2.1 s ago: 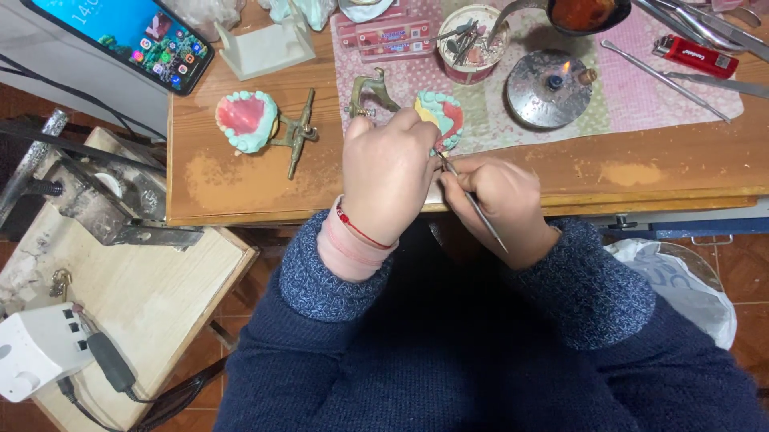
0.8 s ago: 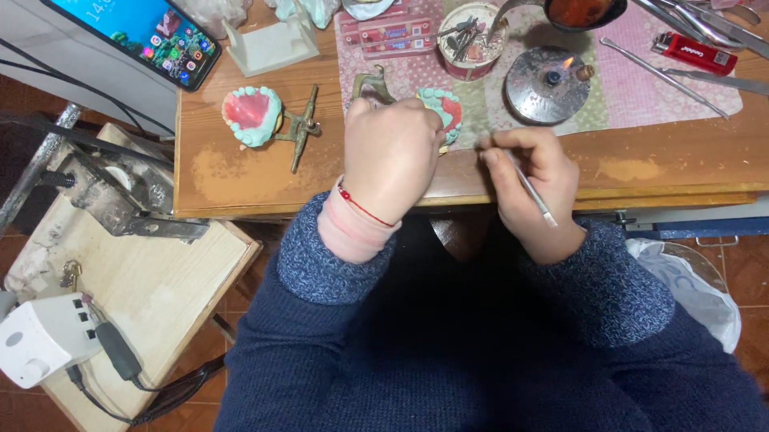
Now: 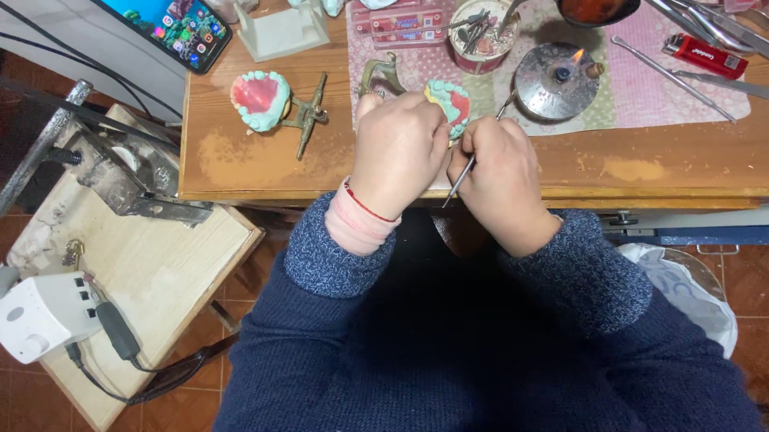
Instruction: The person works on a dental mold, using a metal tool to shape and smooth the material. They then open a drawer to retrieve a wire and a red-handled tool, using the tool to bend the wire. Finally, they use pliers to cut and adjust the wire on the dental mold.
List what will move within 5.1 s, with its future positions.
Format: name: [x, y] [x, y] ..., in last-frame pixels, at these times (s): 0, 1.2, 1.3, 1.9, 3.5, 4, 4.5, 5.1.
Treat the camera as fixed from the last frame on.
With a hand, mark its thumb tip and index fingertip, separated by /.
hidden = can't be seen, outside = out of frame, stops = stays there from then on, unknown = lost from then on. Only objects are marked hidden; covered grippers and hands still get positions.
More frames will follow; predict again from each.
thin metal wax carving tool: [476, 156] [738, 18] [750, 29] [628, 85] [652, 100] stops
yellow and teal dental mold on brass articulator: [441, 108] [438, 109] [438, 109] [438, 109] [422, 105] [441, 92] stops
translucent plastic torch bottle: hidden outside outside outside hidden [521, 151] [508, 149] [511, 148]
left hand: [443, 125]/[435, 134] outside outside [474, 54]/outside [395, 146]/[376, 93] [421, 150]/[385, 99] [415, 152]/[375, 98] [412, 149]/[371, 95]
right hand: [456, 149]/[471, 145] outside outside [631, 94]/[648, 79] unknown

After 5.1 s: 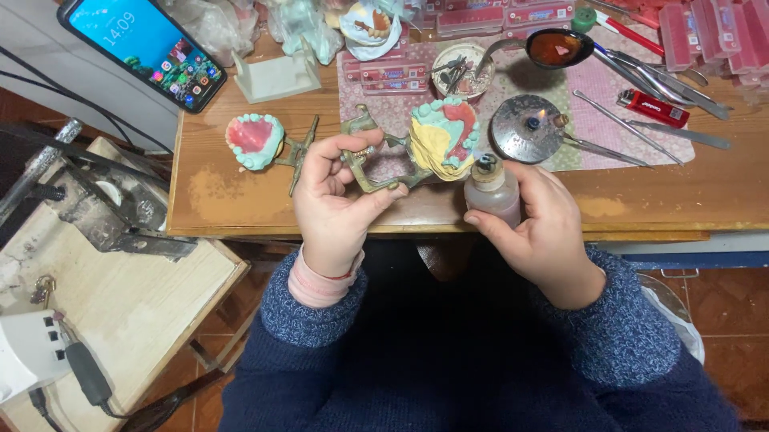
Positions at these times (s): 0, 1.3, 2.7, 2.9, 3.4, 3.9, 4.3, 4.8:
yellow and teal dental mold on brass articulator: [428, 142] [452, 153] [445, 163] stops
translucent plastic torch bottle: [491, 192] outside stops
flat metal scalpel: [681, 134] [705, 130] [496, 187] [494, 184] [493, 177] [495, 183] [493, 180] [491, 177]
left hand: [400, 191]/[362, 142] [431, 189]/[404, 139] [440, 193]/[399, 168] [441, 194]/[399, 170] stops
right hand: [469, 216]/[498, 165] [722, 136]/[731, 129] [510, 194]/[504, 188] [509, 194]/[503, 187] [510, 190]/[507, 186] [509, 189]/[505, 185] [506, 192]/[508, 190] [509, 192]/[511, 195]

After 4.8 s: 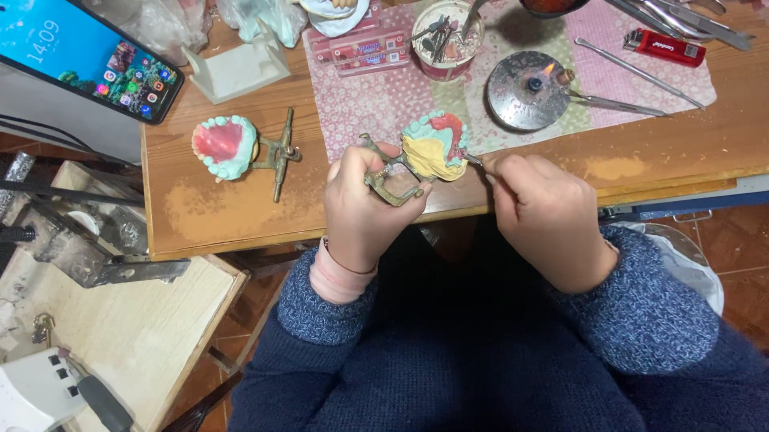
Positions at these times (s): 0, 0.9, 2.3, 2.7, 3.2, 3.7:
yellow and teal dental mold on brass articulator: [421, 150] [421, 153] [411, 145] [420, 146] [397, 137] [391, 140]
flat metal scalpel: [476, 161] [500, 164] [484, 164] [482, 172] [503, 158] [692, 88]
left hand: [425, 186]/[379, 166] [424, 188]/[381, 173] [411, 179]/[367, 156] [413, 184]/[372, 167] [392, 171]/[352, 144] [368, 151]/[328, 105]
right hand: [496, 174]/[499, 178] [504, 171]/[508, 145] [481, 170]/[472, 159] [477, 173]/[467, 163] [489, 168]/[505, 159] [717, 117]/[715, 109]

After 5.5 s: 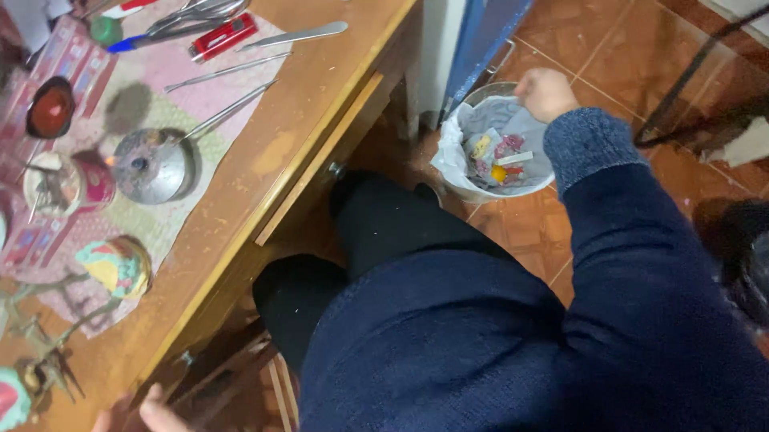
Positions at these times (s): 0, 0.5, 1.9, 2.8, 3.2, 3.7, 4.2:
waste bin with white liner: [499, 144] [522, 141] stops
wooden drawer of wires and brushes: hidden [185, 369] outside stops
wooden drawer of hand tools: [322, 158] [330, 156] [353, 312] stops
left hand: [153, 401]/[123, 406] [200, 361]/[181, 362] outside outside outside [190, 419]/[161, 405] [188, 410]/[181, 407]
right hand: [517, 99]/[519, 98] [367, 169]/[354, 155] unknown

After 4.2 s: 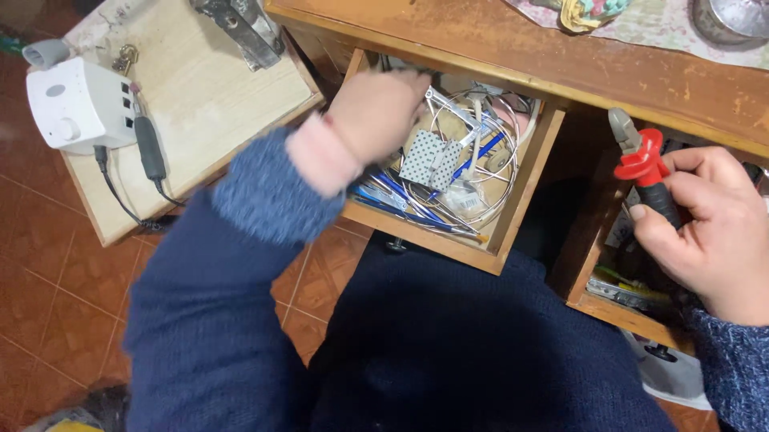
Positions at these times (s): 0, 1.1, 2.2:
red-handled cutting pliers: [643, 162] [646, 153] [626, 220]
thin loop of steel wire: hidden [479, 56] [568, 147]
left hand: [427, 108]/[417, 100] [397, 73]/[413, 44] [504, 128]/[505, 108]
right hand: [640, 209]/[653, 198] [643, 205]/[658, 192] [617, 225]/[647, 206]

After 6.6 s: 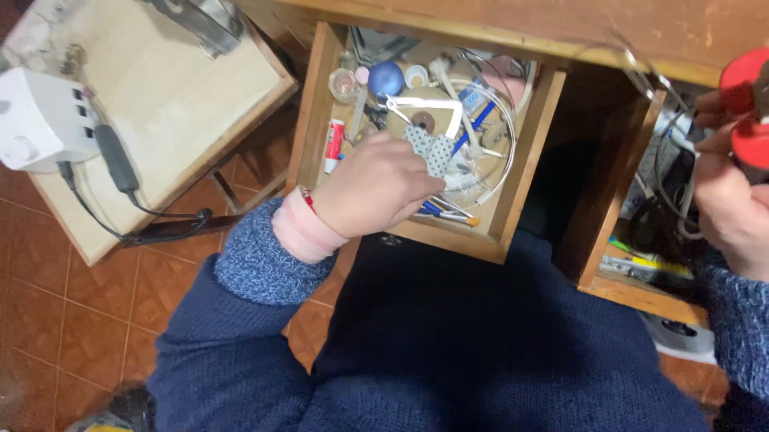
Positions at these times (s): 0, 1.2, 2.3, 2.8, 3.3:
red-handled cutting pliers: [747, 110] [527, 159] [564, 118] [639, 29] [692, 19]
thin loop of steel wire: [643, 90] [460, 143] [486, 113] [536, 52] [570, 64]
left hand: [423, 200]/[440, 189] [363, 144]/[384, 119] [419, 97]/[443, 77] [370, 192]/[376, 174] [295, 93]/[306, 97]
right hand: [712, 139]/[710, 112] [522, 196]/[534, 167] [533, 164]/[542, 138] [600, 90]/[615, 74] [630, 84]/[640, 77]

